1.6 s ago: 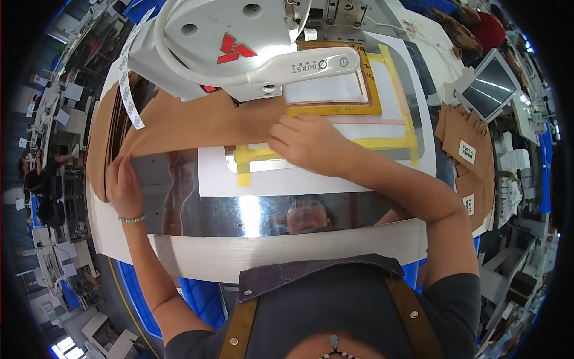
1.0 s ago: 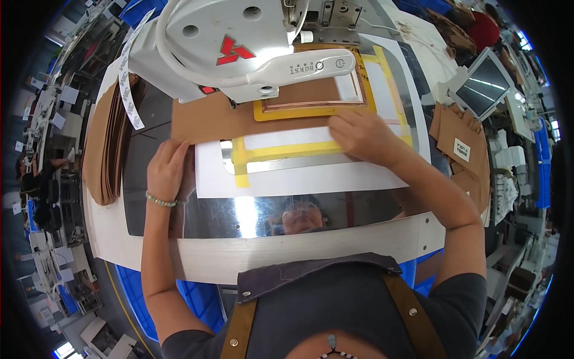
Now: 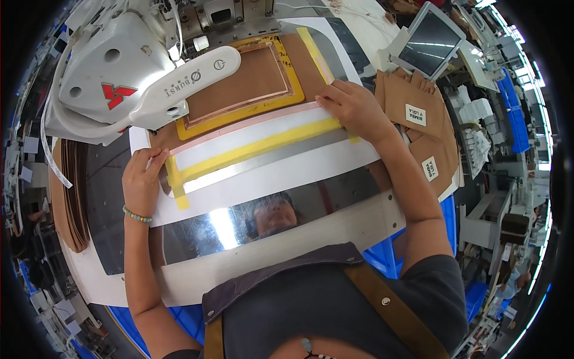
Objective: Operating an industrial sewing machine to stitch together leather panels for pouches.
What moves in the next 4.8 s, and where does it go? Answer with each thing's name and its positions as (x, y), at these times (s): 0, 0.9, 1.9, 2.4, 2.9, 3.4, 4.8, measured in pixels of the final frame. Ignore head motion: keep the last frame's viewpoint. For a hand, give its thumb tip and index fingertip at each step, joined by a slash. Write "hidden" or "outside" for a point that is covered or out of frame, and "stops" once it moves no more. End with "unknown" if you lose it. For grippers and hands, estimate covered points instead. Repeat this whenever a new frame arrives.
brown pocket piece with white label: (413, 106) (413, 106) (413, 106) (413, 106) (412, 107) (414, 98) (224, 91)
left hand: (158, 164)/(164, 150) (162, 169)/(154, 146) (167, 172)/(166, 146) (161, 170)/(160, 147) (155, 173)/(153, 149) (128, 183)/(128, 165) (167, 117)/(175, 102)
right hand: (328, 106)/(322, 99) (331, 115)/(323, 92) (328, 121)/(320, 96) (404, 83)/(406, 66) (422, 85)/(424, 83) (426, 103)/(429, 102) (232, 90)/(220, 85)

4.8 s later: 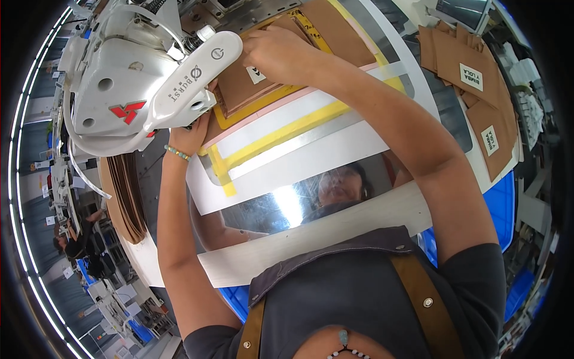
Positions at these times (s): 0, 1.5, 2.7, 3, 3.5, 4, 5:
large brown leather panel: (283, 76) (283, 76) (283, 76) (279, 70) (280, 102) (268, 125) (278, 117)
brown pocket piece with white label: (258, 70) (268, 72) (266, 61) (273, 69) (281, 94) (281, 108) (287, 105)
left hand: (205, 106)/(211, 90) (214, 107)/(212, 84) (206, 94)/(203, 76) (207, 104)/(206, 86) (190, 124)/(194, 118) (214, 144)/(218, 134) (262, 141)/(262, 111)
right hand: (266, 68)/(252, 65) (254, 89)/(234, 98) (245, 93)/(233, 98) (244, 84)/(231, 88) (254, 99)/(239, 103) (271, 106)/(256, 106) (341, 82)/(317, 68)

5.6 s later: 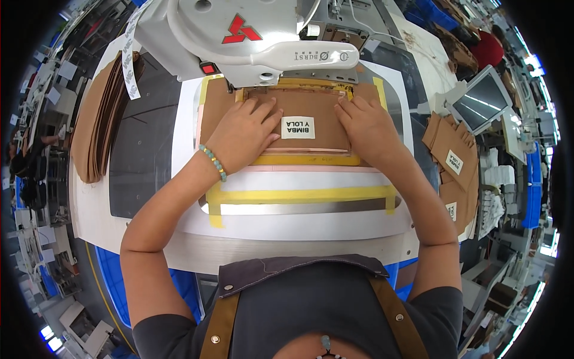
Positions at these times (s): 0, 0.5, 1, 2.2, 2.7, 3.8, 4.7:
large brown leather panel: (291, 126) (266, 123) (242, 122) (219, 125) (219, 125) (220, 107) (232, 90)
brown pocket piece with white label: (296, 120) (270, 121) (245, 119) (220, 121) (219, 120) (219, 103) (228, 84)
left hand: (273, 137)/(280, 112) (277, 137)/(286, 116) (270, 135)/(278, 115) (235, 163)/(248, 139) (242, 168)/(258, 141) (243, 148)/(257, 125) (228, 100)/(236, 88)
right hand: (350, 124)/(340, 107) (320, 122)/(317, 117) (300, 125)/(292, 112) (282, 128)/(264, 111) (276, 169)/(261, 151) (284, 156)/(269, 142) (300, 132)/(290, 126)

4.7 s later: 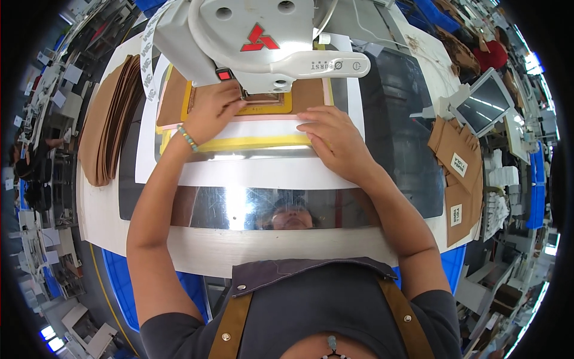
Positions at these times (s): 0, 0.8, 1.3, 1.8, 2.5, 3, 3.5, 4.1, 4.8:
large brown leather panel: (247, 95) (241, 100) (300, 97) (321, 93) (119, 173) (162, 289) (163, 262) hidden hidden
brown pocket piece with white label: (242, 90) (236, 93) (296, 87) (320, 88) (114, 163) (160, 283) hidden hidden hidden
left hand: (242, 105)/(250, 93) (170, 109)/(168, 93) (225, 97)/(226, 90) (246, 92)/(235, 93) (79, 234)/(73, 219) (168, 319)/(160, 313) (162, 256)/(153, 261) (132, 173)/(135, 158) (272, 145)/(263, 111)
right hand: (313, 137)/(303, 131) (337, 130)/(328, 122) (346, 134)/(342, 132) (336, 134)/(336, 131) (347, 122)/(345, 119) (341, 123)/(337, 118) (365, 120)/(362, 118) (303, 95)/(303, 90) (293, 95)/(295, 90)

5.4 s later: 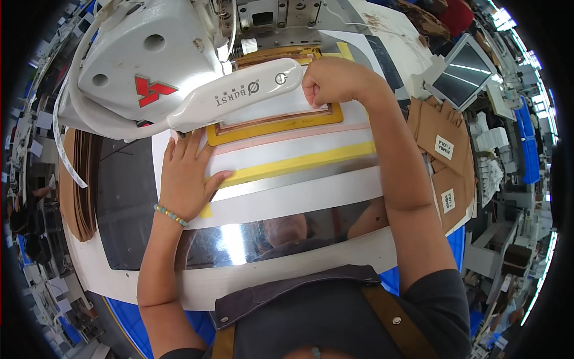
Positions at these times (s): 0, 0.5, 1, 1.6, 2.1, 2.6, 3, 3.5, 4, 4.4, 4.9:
large brown leather panel: hidden hidden hidden (65, 187) (63, 190) (62, 193) (92, 189) (127, 190) (168, 148) (267, 104) (278, 99)
left hand: (228, 172)/(210, 137) (226, 170)/(210, 138) (227, 167)/(211, 138) (237, 162)/(220, 130) (94, 138)/(90, 132) (66, 169)/(66, 169) (119, 197)/(117, 188) (132, 245)/(129, 237) (124, 219)/(123, 203) (185, 157)/(194, 139) (183, 164)/(191, 148)
right hand: (321, 105)/(318, 103) (327, 103)/(320, 107) (286, 80)/(285, 83) (274, 103)/(272, 107) (337, 86)/(328, 84) (332, 79)/(325, 80) (300, 116)/(287, 112) (199, 178)/(192, 175) (251, 165)/(248, 163) (362, 131)/(359, 128) (364, 130)/(358, 119)

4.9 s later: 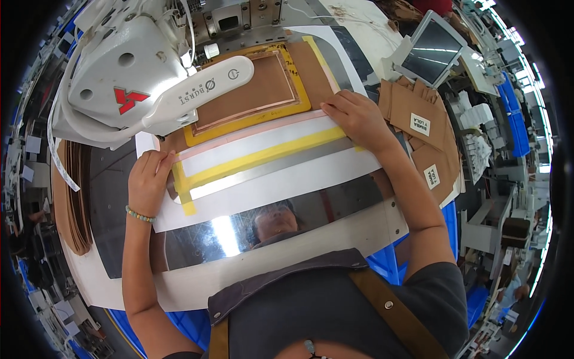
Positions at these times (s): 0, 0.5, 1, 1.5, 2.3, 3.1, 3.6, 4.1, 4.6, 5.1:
brown pocket piece with white label: (417, 115) (417, 115) (417, 115) (417, 115) (418, 106) (230, 97) stops
left hand: (167, 168)/(172, 152) (167, 171)/(173, 156) (180, 180)/(173, 155) (177, 178)/(172, 155) outside (158, 167)/(164, 152) (173, 125)/(179, 113) (186, 109)/(188, 92) (167, 121)/(169, 105) (181, 107)/(184, 98)
right hand: (335, 116)/(328, 106) (336, 116)/(328, 107) (334, 129)/(330, 103) (336, 130)/(332, 107) (425, 106)/(432, 107) (233, 86)/(226, 89) (233, 89)/(226, 92) (230, 90)/(227, 91) (226, 89)/(226, 91) (231, 85)/(223, 87)

